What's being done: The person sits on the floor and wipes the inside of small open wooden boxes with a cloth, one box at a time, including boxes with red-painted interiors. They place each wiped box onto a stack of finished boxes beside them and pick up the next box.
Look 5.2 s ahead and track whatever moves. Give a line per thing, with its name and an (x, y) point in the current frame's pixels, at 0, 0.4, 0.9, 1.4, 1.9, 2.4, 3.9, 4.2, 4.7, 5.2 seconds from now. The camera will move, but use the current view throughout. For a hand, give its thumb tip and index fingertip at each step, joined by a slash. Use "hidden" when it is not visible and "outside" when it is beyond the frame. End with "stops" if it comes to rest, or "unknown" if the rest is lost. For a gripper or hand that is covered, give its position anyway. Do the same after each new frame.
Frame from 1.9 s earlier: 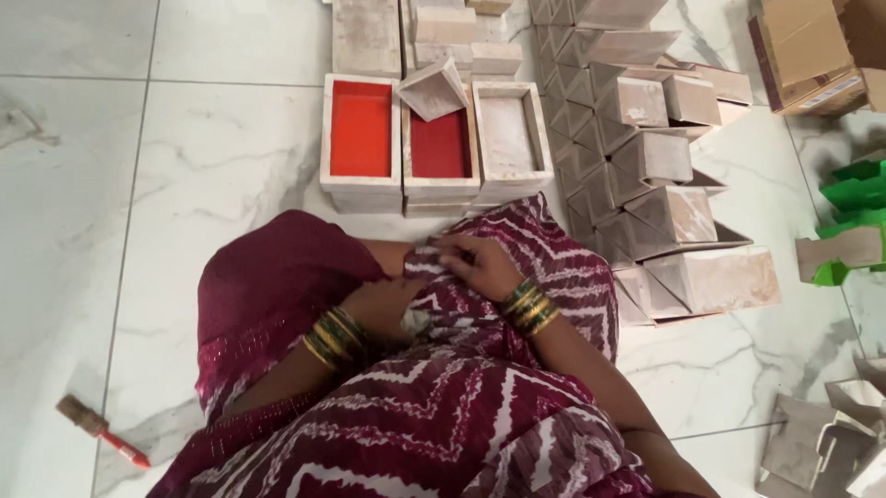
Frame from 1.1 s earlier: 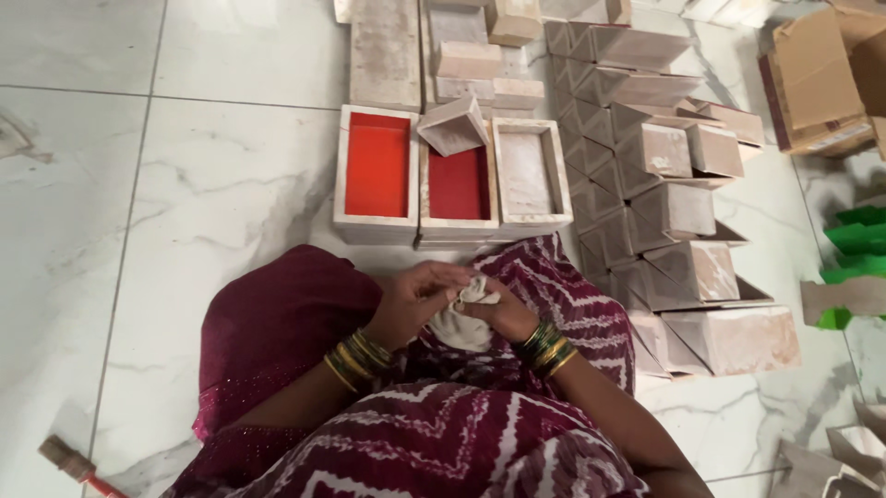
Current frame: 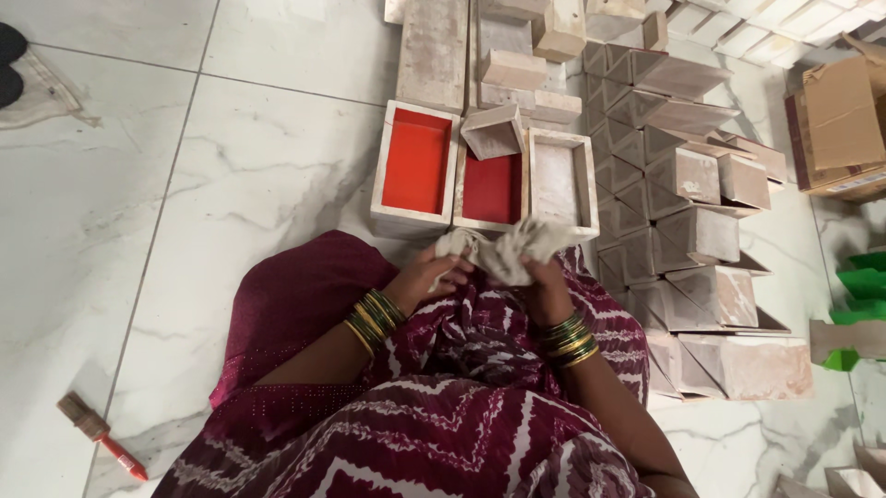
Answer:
off-white wiping cloth: (507, 250) (496, 243) (493, 137) (529, 267) (483, 252) (505, 255) (447, 311) (454, 325) stops
small triangular wooden box: (494, 131) (494, 131) (494, 144) (471, 257) (449, 259) (457, 261) (441, 202) (469, 283) (679, 296) (778, 300)
left hand: (454, 254)/(464, 246) (456, 248)/(485, 258) (452, 230)/(473, 227) (444, 223)/(462, 210) (431, 231)/(456, 212) (431, 236)/(456, 220) (419, 224)/(431, 202) (444, 277)/(467, 268) (436, 240)/(465, 240) (434, 237)/(458, 235)
right hand: (523, 259)/(509, 243) (522, 228)/(509, 215) (517, 143)/(505, 112) (542, 274)/(523, 253) (513, 272)/(495, 250) (523, 273)/(509, 236) (457, 328)/(438, 290) (476, 321)/(484, 262) (699, 289)/(704, 265) (776, 284)/(821, 271)

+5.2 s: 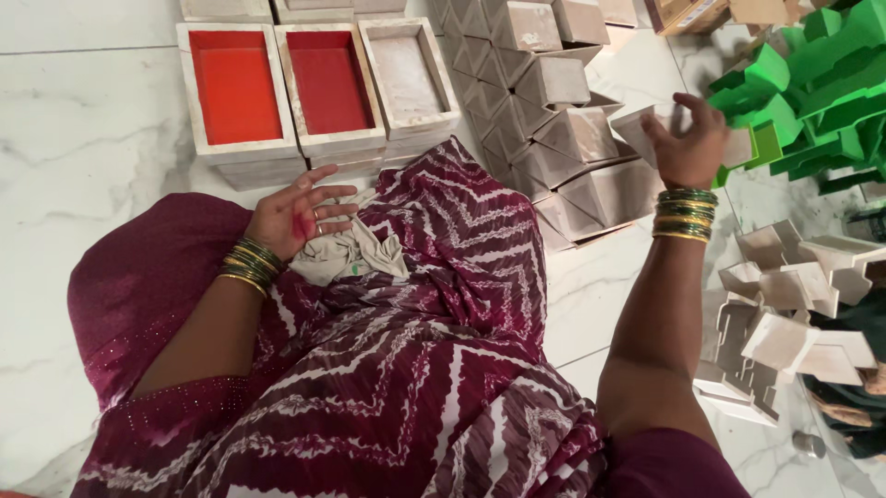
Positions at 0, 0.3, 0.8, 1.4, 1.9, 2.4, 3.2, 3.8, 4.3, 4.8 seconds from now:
small triangular wooden box: (647, 136) (638, 124) (626, 125) (621, 123) (616, 121) (616, 120) (624, 125) (631, 130) stops
left hand: (308, 175)/(339, 168) (304, 177)/(335, 169) (308, 179)/(338, 171) (311, 184)/(338, 174) (318, 189)/(339, 176) (318, 190)/(339, 177) (321, 190)/(342, 177) (324, 191)/(344, 177) stops
right hand: (645, 124)/(678, 98) (632, 116)/(664, 93) (612, 111)/(639, 97) (606, 120)/(638, 94) (610, 122)/(629, 100) (605, 130)/(632, 102) (553, 151)/(589, 101) (553, 151)/(579, 108) (544, 142)/(575, 97) (633, 126)/(660, 114)

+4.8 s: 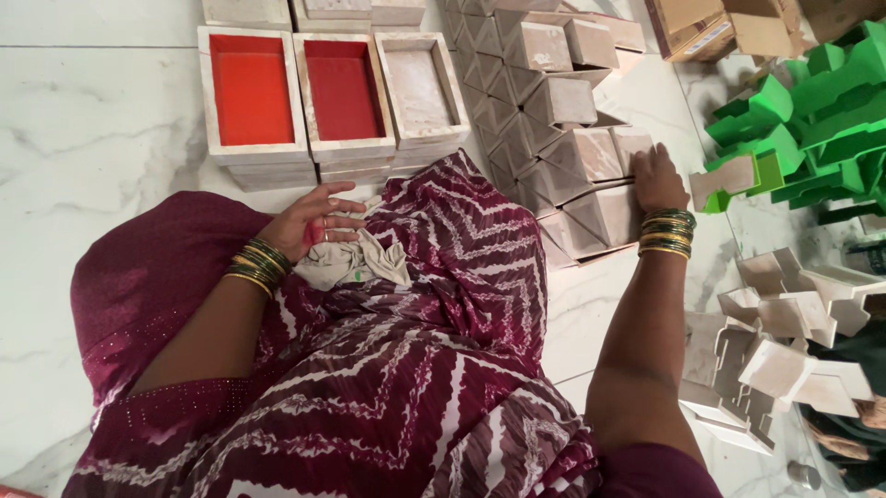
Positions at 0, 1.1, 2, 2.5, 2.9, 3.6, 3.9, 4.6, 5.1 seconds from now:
tall triangular wooden box: (612, 216) (621, 214) (645, 211) (630, 217) (614, 215) stops
left hand: (334, 198)/(353, 187) (332, 203)/(348, 187) (333, 205)/(347, 189) (335, 207)/(347, 191) (334, 207)/(346, 192) (336, 208)/(347, 193) (339, 210)/(349, 193) (359, 243)/(364, 203) (367, 223)/(365, 218)
right hand: (638, 148)/(665, 138) (593, 221)/(651, 179) (614, 214)/(682, 170) (604, 218)/(666, 172) (585, 217)/(640, 171) (613, 198)/(658, 172) (603, 200)/(651, 177) (603, 196)/(636, 170) (409, 260)/(412, 204)

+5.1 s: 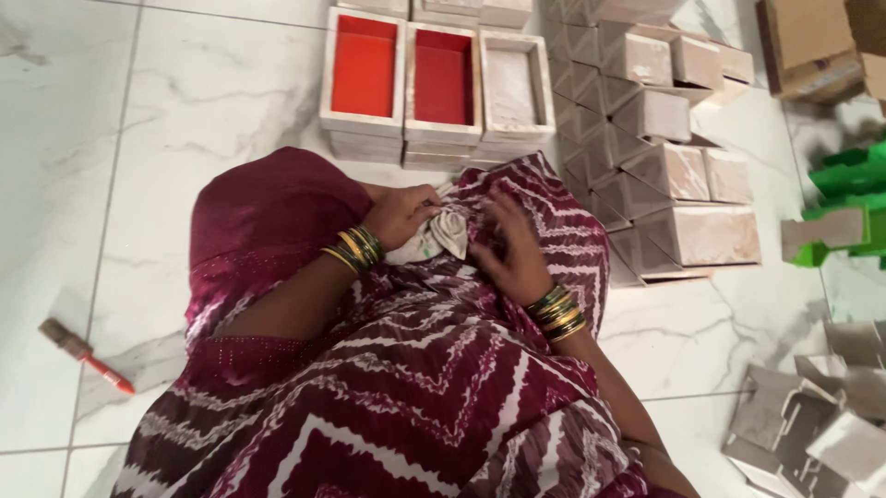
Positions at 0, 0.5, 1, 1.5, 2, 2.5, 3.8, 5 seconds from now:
off-white wiping cloth: (433, 234) (461, 236) (450, 214) (529, 229) (521, 224) (515, 220) (527, 230) (728, 213)
left hand: (435, 210)/(434, 205) (457, 275)/(465, 204) (426, 220)/(429, 194) (357, 219)/(348, 175) (264, 175)/(269, 164) (239, 102)/(237, 110) (396, 225)/(401, 211) (440, 169)/(448, 134)
right hand: (470, 250)/(484, 196) (492, 233)/(486, 212) (473, 246)/(504, 196) (501, 220)/(509, 214) (529, 228)/(529, 201) (527, 225)/(526, 193) (532, 227)/(540, 181) (722, 220)/(712, 203)

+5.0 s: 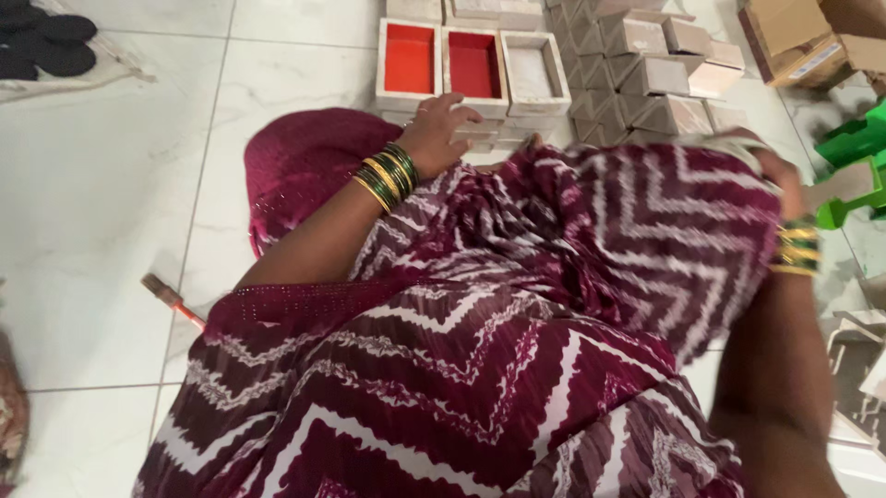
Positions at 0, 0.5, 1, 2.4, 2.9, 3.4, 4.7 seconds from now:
off-white wiping cloth: (734, 147) (877, 283) (840, 247) (547, 97) (557, 109) (573, 103) (562, 51)
unpainted rectangular wooden box: (533, 69) (533, 69) (533, 69) (533, 69) (532, 71) (533, 69) (559, 76)
left hand: (472, 148)/(477, 119) (509, 156)/(502, 136) (499, 117)/(477, 105) (492, 186)/(490, 176) (466, 215)/(468, 205) (465, 214)/(484, 199) (531, 115)/(533, 74)
right hand: (732, 165)/(720, 154) (851, 257)/(810, 237) (863, 260)/(825, 247) (544, 104)/(546, 93) (560, 109)/(556, 96) (575, 101)/(571, 88) (548, 100)/(550, 58)

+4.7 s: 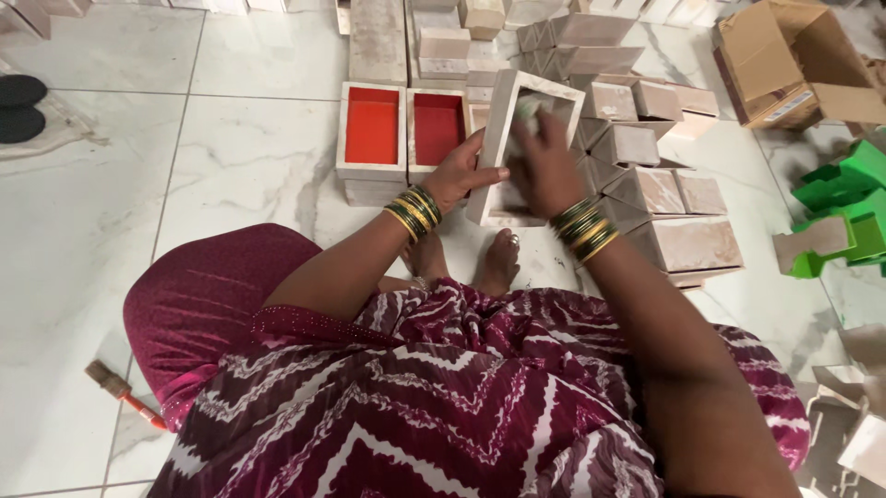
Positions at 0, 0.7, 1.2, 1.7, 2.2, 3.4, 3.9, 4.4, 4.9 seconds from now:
off-white wiping cloth: (530, 113) (497, 176) (518, 138) (533, 112) (501, 152) (566, 95) (505, 160) (525, 209) (551, 201)
unpainted rectangular wooden box: (525, 149) (502, 142) (505, 145) (495, 149) (507, 128) (489, 116) (454, 113) (479, 141) (529, 136)
left hand: (502, 174)/(504, 131) (482, 162)/(483, 119) (487, 160)/(484, 115) (488, 166)/(487, 117) (483, 145)/(479, 96) (445, 111)/(457, 95) (427, 107)/(427, 103) (473, 133)/(458, 126) (465, 272)/(454, 252)
right hand: (518, 161)/(519, 121) (503, 176)/(500, 146) (516, 172)/(514, 142) (529, 136)/(542, 89) (500, 173)/(496, 143) (562, 123)/(568, 87) (514, 172)/(511, 143) (511, 199)/(508, 170) (538, 185)/(545, 173)

